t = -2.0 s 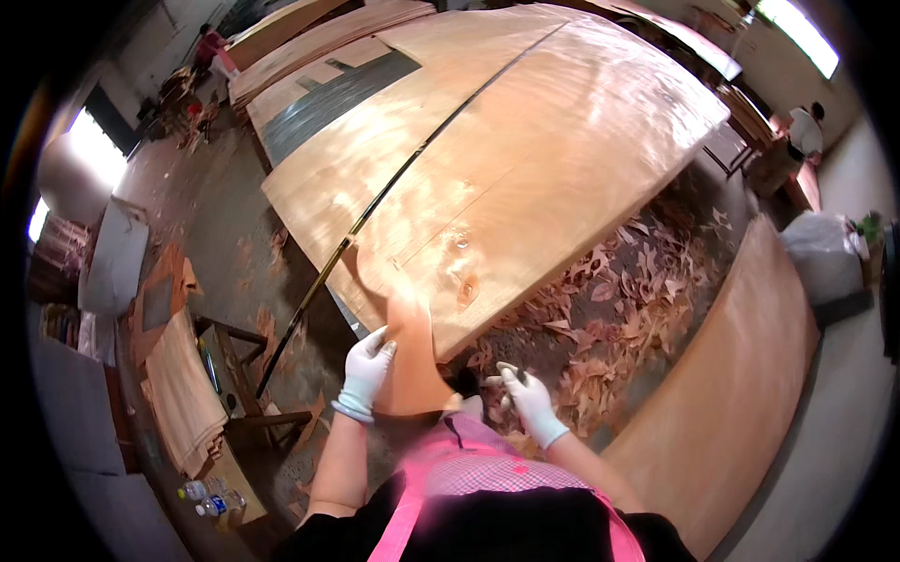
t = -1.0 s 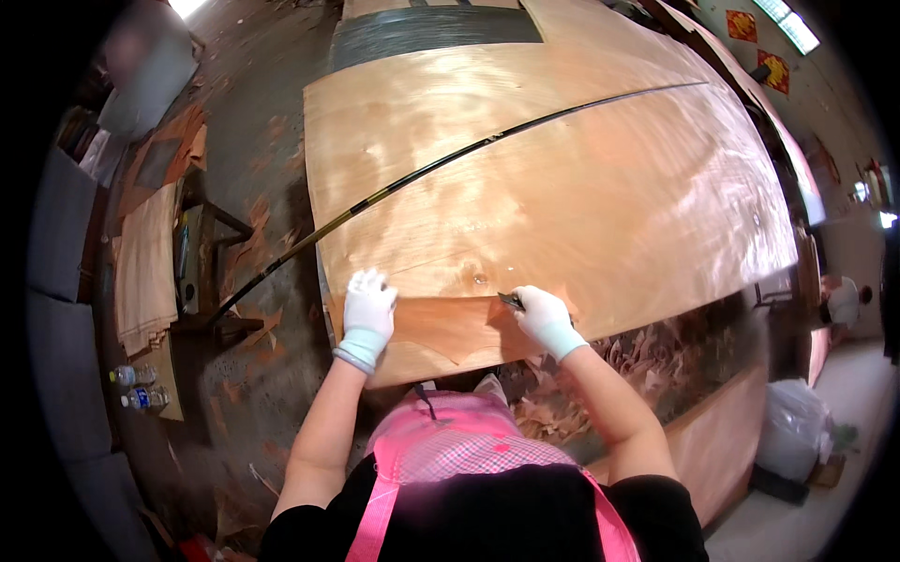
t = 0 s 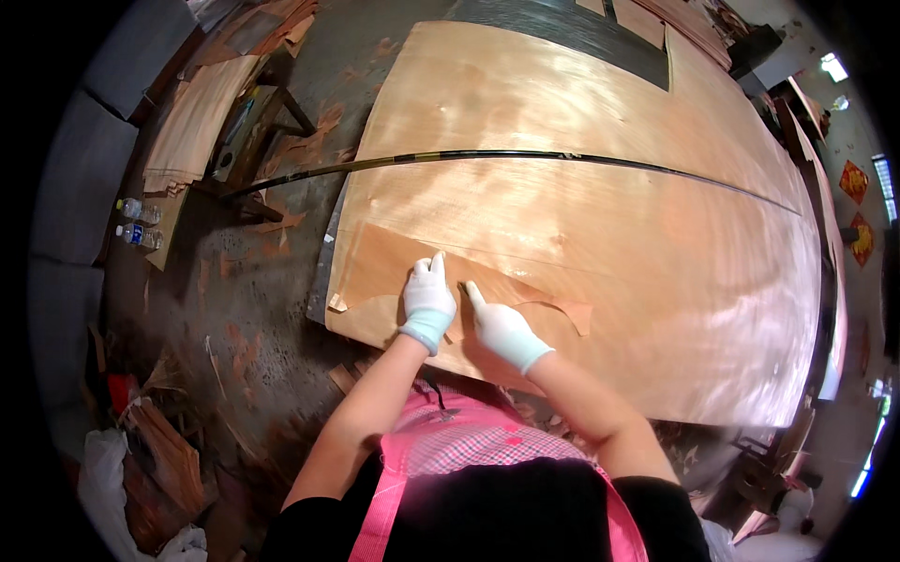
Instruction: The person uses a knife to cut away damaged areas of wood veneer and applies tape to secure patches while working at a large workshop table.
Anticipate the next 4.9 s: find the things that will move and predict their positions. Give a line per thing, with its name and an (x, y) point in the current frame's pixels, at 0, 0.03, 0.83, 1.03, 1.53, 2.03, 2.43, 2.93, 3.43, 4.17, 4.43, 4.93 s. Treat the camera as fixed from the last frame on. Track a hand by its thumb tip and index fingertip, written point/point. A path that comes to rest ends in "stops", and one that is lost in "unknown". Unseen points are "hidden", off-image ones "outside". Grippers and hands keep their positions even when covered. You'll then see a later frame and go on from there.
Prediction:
reddish-brown veneer offcut: (461, 285) (461, 285) (461, 285) (461, 285) (461, 285) (440, 295) (422, 363) (615, 387) (689, 348) (678, 310) stops
small dark knife: (464, 289) (467, 295) (477, 276) (520, 308) (526, 302) (491, 293) (512, 289) (641, 426) (732, 453) hidden hidden hidden
white paper tape strip: hidden hidden hidden hidden hidden hidden hidden hidden (808, 439) (778, 416) (689, 452) (673, 404)
left hand: (448, 283)/(439, 254) (448, 283)/(437, 255) (472, 288)/(437, 254) (473, 289)/(439, 254) (472, 286)/(450, 248) (440, 290)/(435, 268) (400, 342)/(412, 340) (610, 326)/(630, 328) (671, 343)/(697, 327) (742, 451)/(758, 438) (734, 458)/(738, 457) (669, 387)/(673, 387)
right hand: (480, 320)/(478, 286) (485, 327)/(482, 293) (509, 286)/(478, 273) (531, 337)/(531, 305) (526, 319)/(527, 309) (499, 300)/(482, 288) (513, 300)/(501, 286) (635, 425)/(643, 412) (749, 459)/(743, 442) (643, 421)/(635, 421) (627, 446)/(626, 442) (638, 457)/(626, 454)

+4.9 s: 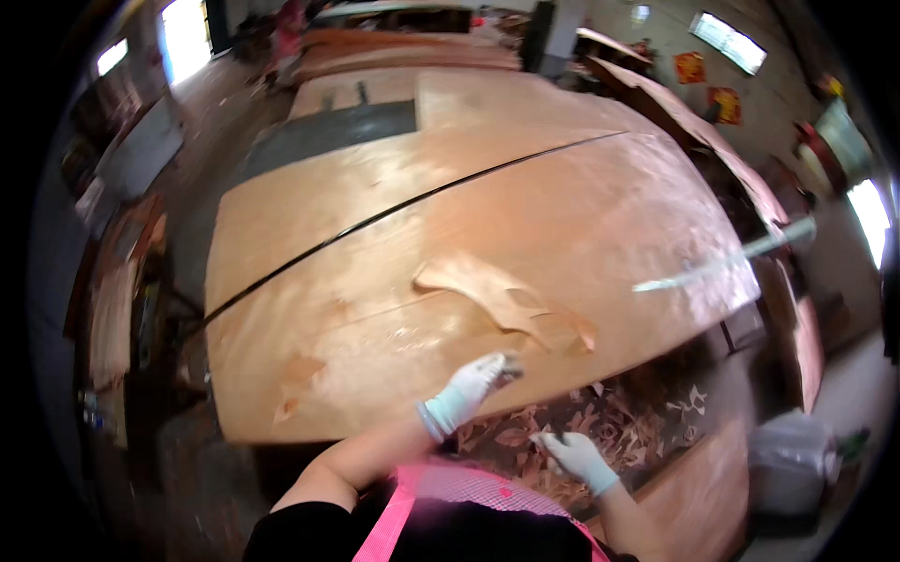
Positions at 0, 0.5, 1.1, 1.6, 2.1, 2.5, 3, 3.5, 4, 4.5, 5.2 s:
small dark knife: hidden (398, 409) (351, 371) (347, 375) (348, 379) (364, 400) (380, 381) (289, 411) (287, 411) (340, 438) (345, 419)
white paper tape strip: (512, 371) (366, 449) (283, 382) (302, 375) (261, 391) (326, 367) (330, 385) (240, 412) (214, 423) (279, 416) (276, 388)
left hand: (501, 360)/(517, 358) (367, 459)/(375, 462) (298, 398)/(308, 398) (313, 380)/(321, 386) (285, 401)/(288, 409) (336, 374)/(343, 377) (336, 402)/(339, 410) (257, 419)/(262, 423) (237, 430)/(241, 440) (293, 424)/(298, 422) (269, 432)/(269, 441)
right hand: (547, 440)/(539, 445) (385, 419)/(401, 438) (344, 376)/(330, 369) (339, 379)/(317, 364) (336, 387)/(314, 382) (368, 399)/(351, 385) (377, 382)/(342, 377) (291, 415)/(261, 398) (272, 438)/(258, 414) (341, 441)/(326, 425) (326, 434)/(298, 421)

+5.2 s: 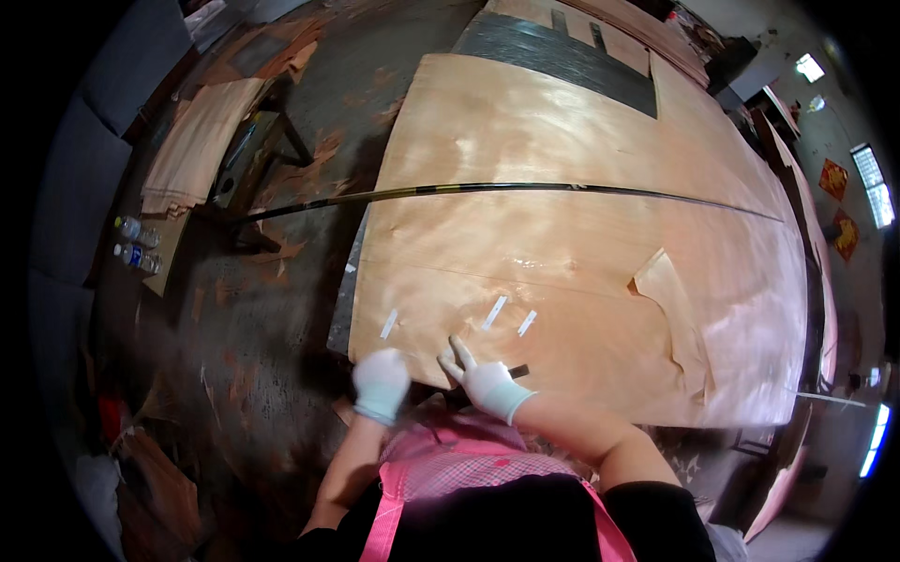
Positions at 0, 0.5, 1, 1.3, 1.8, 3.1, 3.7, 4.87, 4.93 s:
reddish-brown veneer offcut: (678, 320) (678, 320) (679, 329) (700, 377) (739, 424) (773, 371) stops
small dark knife: (503, 375) (528, 378) (665, 364) (688, 404) (726, 449) (774, 363) (747, 376) (758, 376) (756, 377)
white paper tape strip: (453, 321) (460, 300) (607, 338) (656, 346) (716, 389) (746, 360) stops
left hand: (402, 356)/(393, 363) (457, 312)/(460, 313) (604, 343)/(604, 343) (655, 355)/(653, 354) (713, 394)/(709, 395) (746, 372)/(748, 361) stops
right hand: (472, 381)/(444, 354) (529, 388)/(525, 350) (659, 355)/(662, 349) (690, 402)/(682, 401) (728, 449)/(724, 447) (773, 366)/(773, 358) (751, 387)/(748, 372) (760, 392)/(758, 375) (759, 393)/(758, 376)

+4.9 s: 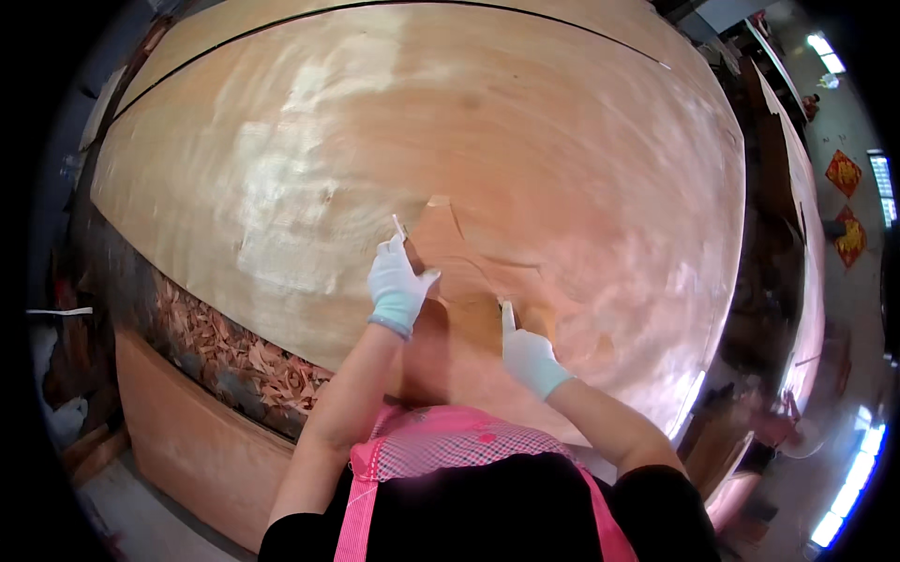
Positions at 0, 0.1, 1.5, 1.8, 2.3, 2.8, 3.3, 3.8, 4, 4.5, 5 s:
reddish-brown veneer offcut: (495, 288) (495, 288) (484, 335) (416, 342) (413, 364) (413, 364) (413, 364) (413, 364) (413, 364) (411, 346) (289, 329)
small dark knife: (503, 305) (503, 305) (464, 284) (458, 290) (474, 299) (467, 286) (467, 286) (527, 270) (533, 295) (515, 327) (373, 370)
white paper tape strip: (398, 228) (399, 226) (392, 226) (409, 236) (439, 253) (425, 259) (413, 282) (475, 295) (495, 290) stops
left hand: (435, 273)/(399, 237) (434, 272)/(399, 236) (423, 267)/(396, 232) (319, 342)/(306, 323) (433, 260)/(438, 266) (434, 258)/(422, 279) (414, 278)/(404, 288) (475, 288)/(467, 302) (495, 287)/(485, 301) (404, 385)/(412, 334) (272, 389)/(272, 383)
right hand: (512, 344)/(507, 302) (511, 347)/(510, 305) (479, 286)/(455, 273) (477, 291)/(453, 273) (465, 299)/(457, 285) (456, 293)/(435, 257) (442, 300)/(421, 273) (526, 280)/(514, 250) (534, 306)/(522, 280) (517, 332)/(508, 310) (374, 372)/(379, 328)

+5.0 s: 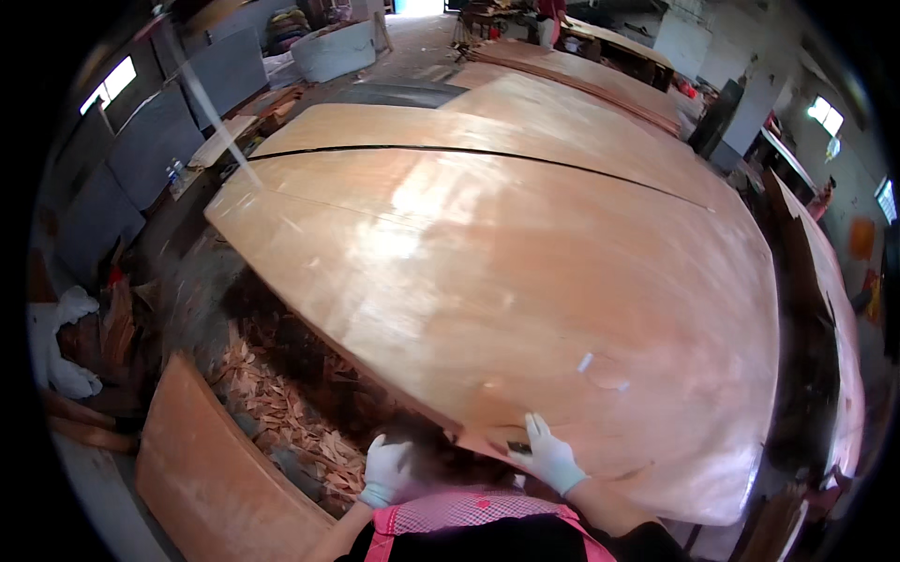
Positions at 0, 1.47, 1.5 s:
small dark knife: (520, 448) (159, 234) (159, 230)
left hand: (410, 457)/(411, 452) (170, 372)/(173, 369) (164, 354)/(167, 350)
right hand: (519, 451)/(532, 412) (154, 238)/(157, 239) (154, 235)/(157, 235)

